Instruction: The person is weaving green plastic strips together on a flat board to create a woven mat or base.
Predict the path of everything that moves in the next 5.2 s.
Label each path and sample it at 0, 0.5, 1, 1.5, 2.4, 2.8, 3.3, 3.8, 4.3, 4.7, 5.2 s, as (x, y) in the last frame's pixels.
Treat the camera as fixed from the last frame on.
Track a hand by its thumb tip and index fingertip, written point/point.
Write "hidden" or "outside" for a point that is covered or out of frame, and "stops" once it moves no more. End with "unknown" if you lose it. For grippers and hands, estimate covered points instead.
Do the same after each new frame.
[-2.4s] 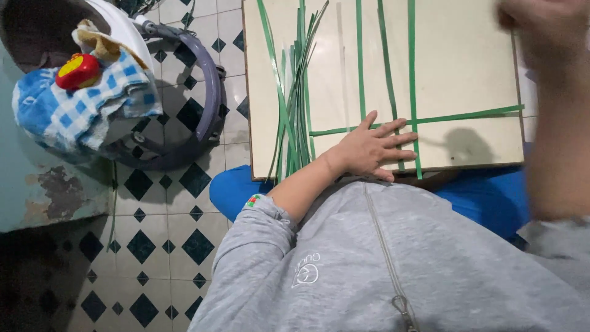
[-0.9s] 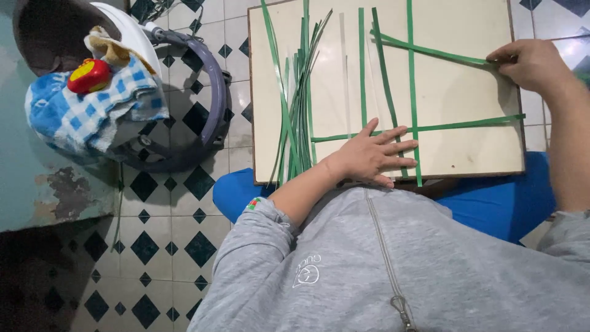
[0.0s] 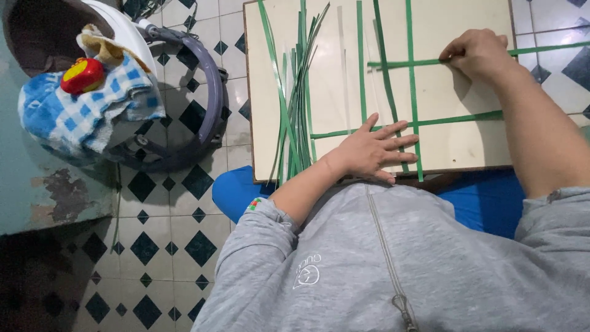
green plastic strip: (481, 56) (480, 71) (472, 68) (475, 72) (479, 70) (479, 73) (478, 73) (478, 73) (481, 79) (497, 94) (496, 100)
right hand: (448, 58)/(442, 60) (432, 77)/(429, 69) (391, 111)/(378, 72) (375, 116)/(366, 74) (443, 73)/(439, 55) (464, 77)/(462, 67) (418, 141)/(411, 103) (417, 132)/(411, 106) (437, 85)/(438, 82) (466, 106)/(459, 101) (462, 111)/(456, 108)

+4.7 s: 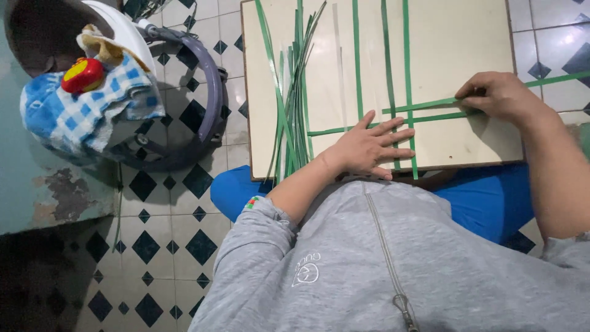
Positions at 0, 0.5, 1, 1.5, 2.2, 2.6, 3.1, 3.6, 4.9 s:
green plastic strip: (496, 90) (496, 96) (498, 101) (493, 92) (494, 101) (481, 86) (471, 96) (462, 102) (426, 70)
right hand: (466, 103)/(458, 98) (461, 108)/(455, 105) (461, 107)/(461, 103) (391, 108)/(392, 101) (389, 108)/(389, 102) (372, 108)/(375, 104) (376, 103)/(376, 103) (352, 110)/(352, 100) (434, 66)/(420, 64)

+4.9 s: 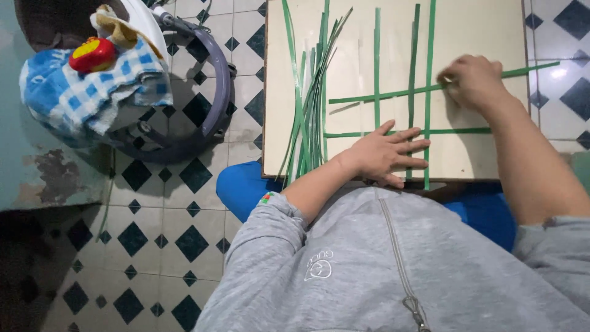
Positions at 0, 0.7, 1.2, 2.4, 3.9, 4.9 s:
green plastic strip: (442, 86) (425, 126) (431, 112) (446, 121) (438, 122) (439, 125)
left hand: (404, 187)/(428, 163) (402, 189)/(423, 167) (404, 187)/(385, 171) (405, 187)/(426, 163) stops
right hand: (451, 83)/(437, 80) (426, 116)/(424, 114) (361, 122)/(359, 124) (417, 134)/(404, 124) (410, 135)/(404, 121) (405, 118)/(405, 95)

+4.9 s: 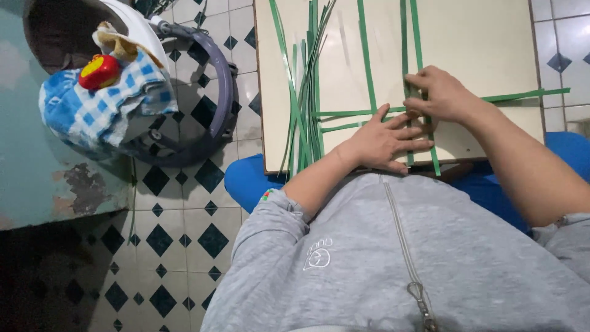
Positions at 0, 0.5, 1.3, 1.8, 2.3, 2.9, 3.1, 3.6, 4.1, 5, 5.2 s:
left hand: (409, 173)/(432, 145) (404, 178)/(433, 148) (404, 179)/(435, 133) (398, 177)/(434, 136) (400, 181)/(431, 139) (403, 180)/(431, 140) (402, 181)/(427, 141) (404, 181)/(422, 145) (412, 181)/(424, 144) (411, 175)/(428, 141) (411, 170)/(426, 141)
right hand: (404, 101)/(402, 76) (405, 102)/(397, 75) (418, 178)/(407, 161) (404, 182)/(403, 153) (425, 103)/(419, 92) (417, 87)/(415, 77) (404, 101)/(403, 84) (400, 104)/(401, 95) (399, 107)/(394, 93) (400, 102)/(392, 92) (399, 100)/(391, 94)

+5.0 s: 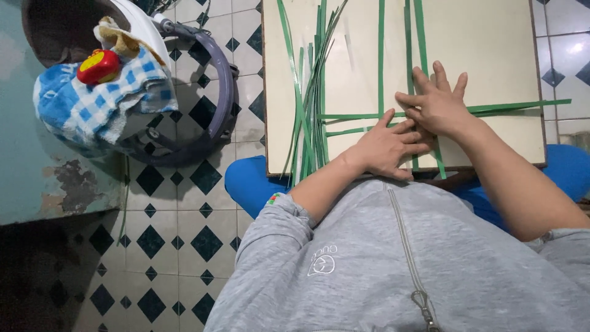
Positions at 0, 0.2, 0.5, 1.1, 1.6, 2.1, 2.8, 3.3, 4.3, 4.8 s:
green plastic strip: (381, 83) (381, 83) (381, 83) (379, 88) (372, 93) stops
left hand: (414, 180)/(431, 147) (414, 175)/(429, 148) (411, 173)/(429, 149) (412, 178)/(414, 157) (414, 176)/(425, 150) (411, 174)/(435, 145) stops
right hand: (404, 108)/(396, 98) (403, 106)/(395, 101) (407, 108)/(395, 96) (385, 113)/(376, 97) (371, 119)/(363, 98) (404, 76)/(399, 71) (399, 120)/(389, 80) (415, 97)/(411, 68) (404, 112)/(395, 92) (426, 118)/(419, 96)

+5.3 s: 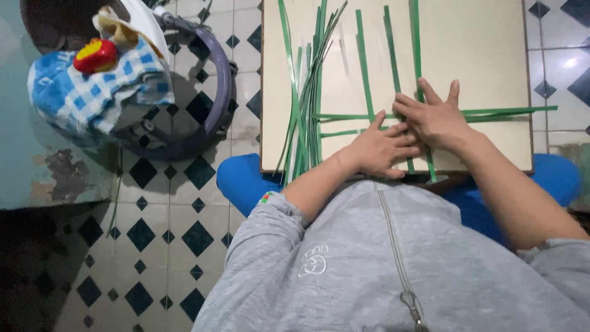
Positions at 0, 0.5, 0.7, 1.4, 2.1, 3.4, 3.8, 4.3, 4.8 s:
left hand: (405, 176)/(423, 150) (408, 173)/(430, 150) (407, 173)/(429, 151) (408, 174)/(427, 151) (406, 177)/(427, 153) (401, 181)/(425, 156) (400, 177)/(424, 157) (404, 180)/(423, 159) (407, 180)/(403, 162)
right hand: (408, 119)/(392, 102) (412, 114)/(396, 103) (411, 113)/(397, 103) (404, 116)/(404, 108) (423, 118)/(421, 87) (423, 133)/(416, 112) (373, 112)/(359, 99) (317, 94)/(314, 89) (297, 99)/(302, 99)

